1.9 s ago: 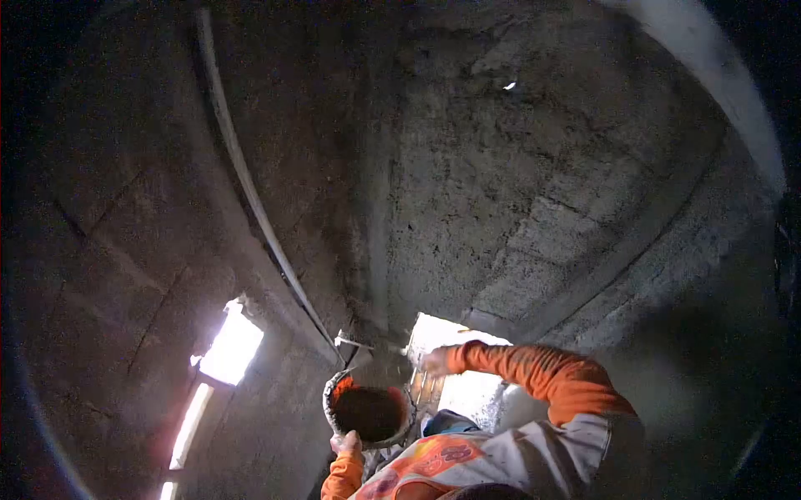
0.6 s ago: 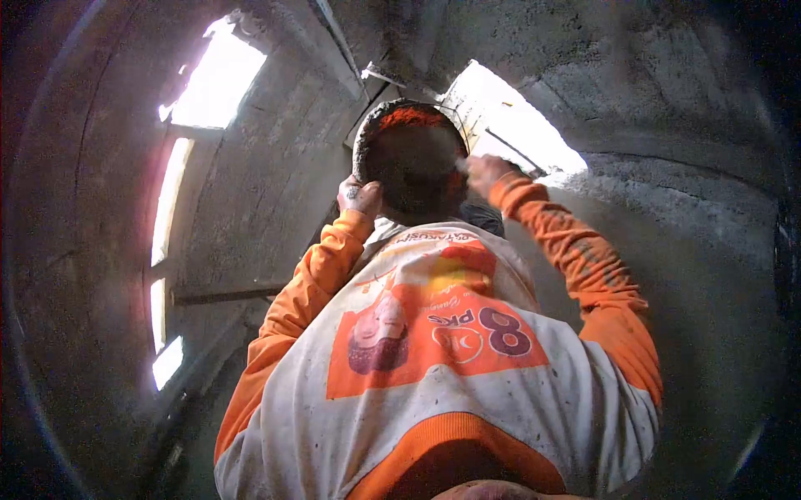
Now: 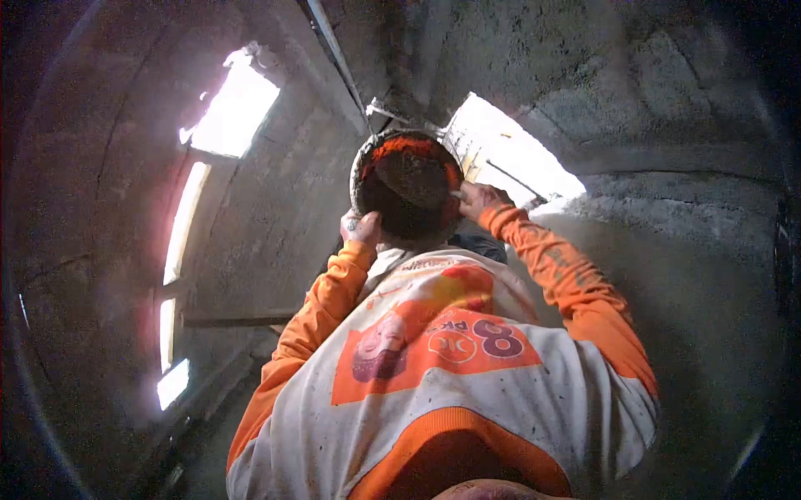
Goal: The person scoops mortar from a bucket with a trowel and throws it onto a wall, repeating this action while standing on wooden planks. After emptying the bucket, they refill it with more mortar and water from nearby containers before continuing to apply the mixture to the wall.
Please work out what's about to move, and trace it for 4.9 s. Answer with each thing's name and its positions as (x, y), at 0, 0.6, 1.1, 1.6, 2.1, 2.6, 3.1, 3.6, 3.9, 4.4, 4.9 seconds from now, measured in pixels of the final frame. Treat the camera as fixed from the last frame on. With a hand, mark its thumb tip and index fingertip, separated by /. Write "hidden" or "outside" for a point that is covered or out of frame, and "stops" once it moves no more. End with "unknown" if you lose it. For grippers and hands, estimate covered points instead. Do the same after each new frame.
mortar-caked orange bucket: (407, 186) (379, 200) (386, 188) (448, 167) (439, 167) (421, 167) (450, 143) (481, 128) (466, 127) (434, 156) (415, 163)
trowel with wooden handle: (419, 184) (488, 20) hidden (640, 94) (487, 154) hidden (554, 47) (498, 133) (508, 90) hidden hidden
left hand: (375, 213)/(377, 208) (358, 231)/(351, 226) (370, 221)/(366, 218) (408, 188)/(408, 186) (402, 192)/(403, 183) (393, 194)/(388, 192) (423, 173)/(418, 164) (446, 157)/(447, 149) (436, 159)/(433, 152) (418, 190)/(409, 183) (397, 199)/(392, 194)
right hand: (463, 201)/(469, 193) (576, 79)/(585, 64) unknown

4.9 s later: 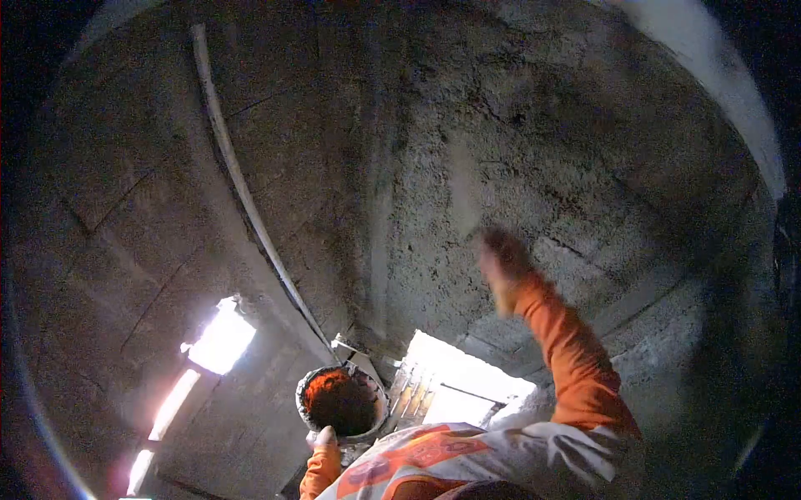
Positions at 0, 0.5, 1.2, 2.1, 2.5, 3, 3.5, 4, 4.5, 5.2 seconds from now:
mortar-caked orange bucket: (342, 403) (377, 379) (358, 382) (340, 402) (344, 401) (343, 408) (350, 423) (338, 432) (332, 441) (353, 453)
trowel with wooden handle: (469, 200) (434, 224) (339, 290) (394, 158) (369, 136) (381, 88) (344, 292) (335, 400) (334, 447) (352, 446)
left hand: (329, 426)/(327, 423) (349, 403)/(348, 395) (341, 403)/(336, 400) (338, 427)/(334, 427) (331, 429)/(328, 423) (328, 432)/(324, 427) (315, 427)/(317, 434) (312, 447)/(314, 444) (321, 463)/(320, 462) (373, 469)/(375, 470)
right hand: (477, 257)/(486, 259) (408, 400)/(403, 395) (445, 290)/(447, 267) (425, 194)/(433, 182) (401, 169)/(411, 157) (423, 151)/(425, 141) (386, 438)/(385, 434) (366, 452)/(370, 451) (355, 444)/(356, 438) (366, 437)/(364, 432)

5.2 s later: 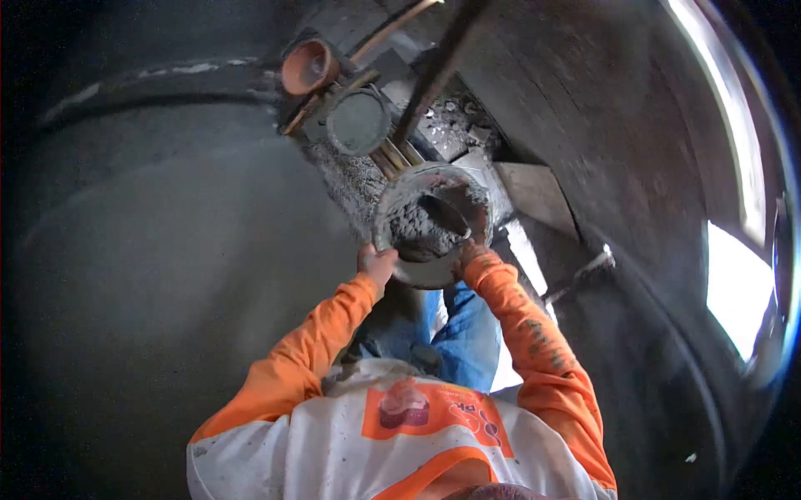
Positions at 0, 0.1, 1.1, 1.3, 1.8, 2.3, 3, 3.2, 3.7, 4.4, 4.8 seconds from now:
mortar-caked orange bucket: (433, 224) (400, 207) (354, 200) (369, 213) (365, 195) (356, 184) (312, 126) (307, 126) (310, 182) (370, 290) (359, 303)
trowel with wooden handle: (448, 219) (413, 195) (364, 180) (378, 193) (376, 177) (367, 165) (322, 104) (317, 102) (299, 149) hidden hidden
translucent plastic cup: hidden (309, 62) (309, 62) (309, 62) (309, 62) (315, 82) (237, 100) (278, 67) (245, 115) hidden hidden
left hand: (390, 252)/(389, 251) (366, 250)/(363, 247) (356, 236)/(357, 239) (373, 243)/(373, 242) (368, 218)/(366, 220) (357, 203)/(361, 207) (317, 152)/(317, 152) (316, 153)/(316, 155) (329, 207)/(336, 208) (410, 280)/(415, 280) (402, 290)/(411, 290)
right hand: (456, 256)/(466, 251) (435, 241)/(444, 227) (427, 93)/(436, 93) (415, 102)/(421, 92) (364, 56)/(365, 52) (363, 54)/(359, 49) (299, 71)/(301, 71) (325, 56)/(324, 56) (287, 136)/(296, 138) (303, 298)/(312, 301) (312, 292)/(321, 285)

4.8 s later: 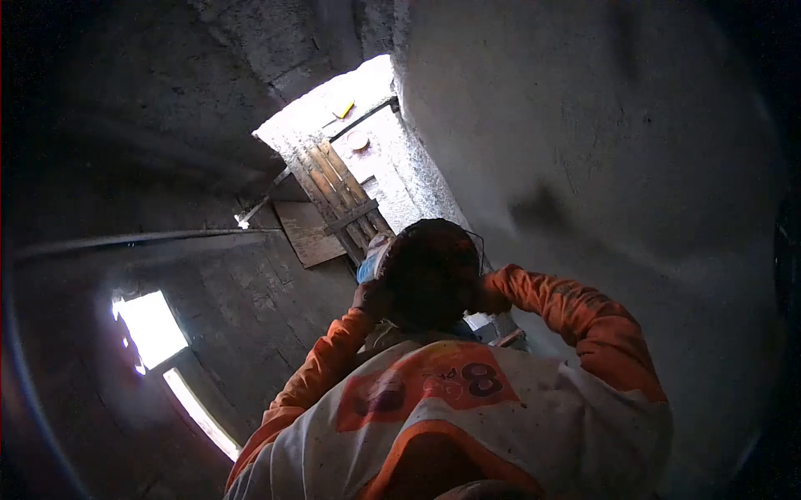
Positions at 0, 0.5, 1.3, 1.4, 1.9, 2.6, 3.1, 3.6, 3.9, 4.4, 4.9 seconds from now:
mortar-caked orange bucket: (429, 274) (416, 262) (425, 265) (426, 267) (419, 266) (427, 264) (424, 259) (418, 266) (409, 275) (394, 281) (372, 261)
left hand: (390, 295)/(386, 291) (378, 288)/(379, 289) (384, 286)/(386, 282) (381, 289)/(384, 290) (378, 285)/(379, 283) (389, 282)/(384, 262) (381, 279)/(384, 276) (382, 296)/(378, 291) (378, 304)/(379, 302) (364, 314)/(363, 312) (351, 296)/(344, 297)
right hand: (460, 300)/(455, 297) (467, 289)/(463, 277) (470, 261)/(465, 249) (469, 269)/(464, 258) (467, 301)/(468, 279) (472, 274)/(468, 264) (460, 275)/(464, 271) (450, 298)/(454, 296) (453, 282)/(455, 277) (428, 271)/(434, 268) (418, 241)/(423, 238)

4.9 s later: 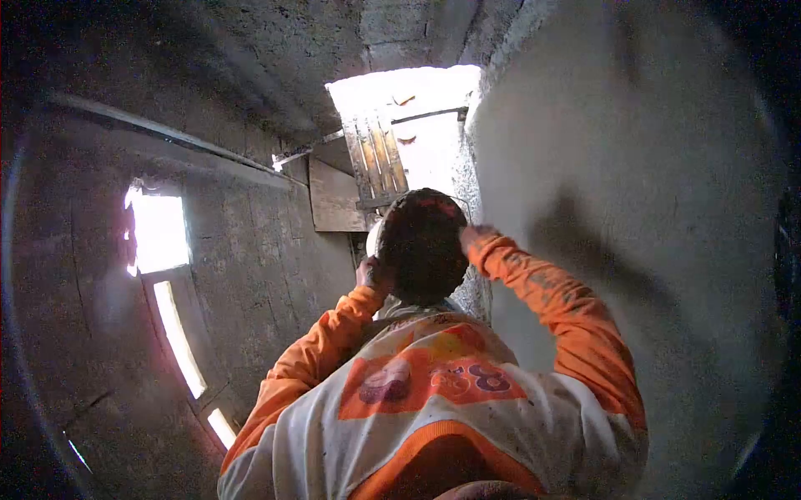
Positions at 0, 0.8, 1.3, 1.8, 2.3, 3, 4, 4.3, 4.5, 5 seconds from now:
mortar-caked orange bucket: (422, 245) (349, 143) (343, 167) (362, 142) (372, 132) (370, 143) (381, 131) (377, 138) (378, 139) (382, 114)
trowel with wooden handle: hidden (366, 132) (352, 148) (392, 109) (394, 138) (384, 77) (392, 125) (396, 124) (406, 64) (415, 112)
left hand: (389, 269)/(381, 269) (337, 169)/(335, 164) (336, 188)/(335, 184) (354, 159)/(354, 159) (357, 148)/(355, 147) (358, 160)/(359, 159) (367, 146)/(367, 146) (365, 155)/(367, 154) (366, 154)/(367, 155) (375, 125)/(371, 127)
right hand: (469, 241)/(473, 241) (395, 140)/(401, 135) (376, 135)/(382, 134) (413, 106)/(416, 103) (403, 138)/(402, 134) (406, 79)/(409, 80) (415, 126)/(417, 123) (420, 113)/(422, 111) (432, 68)/(433, 70) (426, 117)/(421, 110)

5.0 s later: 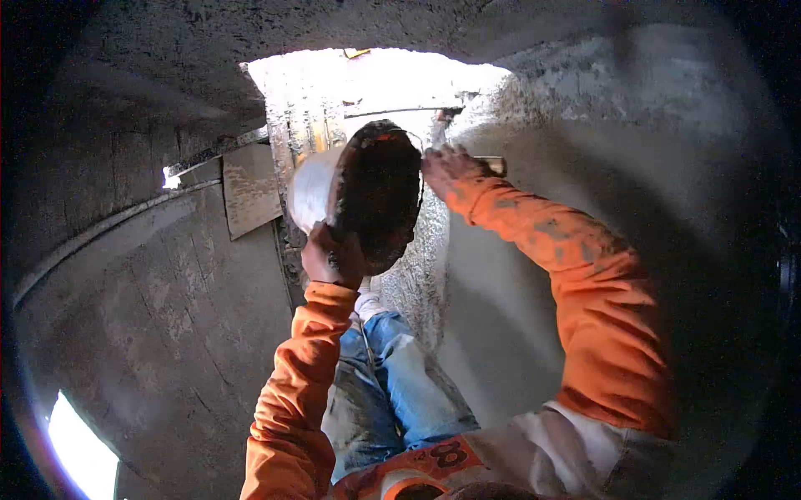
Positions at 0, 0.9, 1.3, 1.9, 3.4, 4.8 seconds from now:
mortar-caked orange bucket: (365, 197) (368, 209) (367, 207) (386, 231) (431, 350) (336, 265)
trowel with wooden handle: (419, 165) (431, 233) (621, 59) hidden hidden (592, 111)
left hand: (348, 230)/(339, 228) (342, 250)/(341, 241) (339, 246)/(336, 243) (345, 261)/(337, 259) (383, 404)/(350, 389) (297, 335)/(292, 321)
right hand: (439, 182)/(432, 164) (491, 229)/(495, 220) (615, 129)/(621, 122) (428, 243)/(428, 236) (487, 307)/(476, 291) (567, 148)/(566, 148)

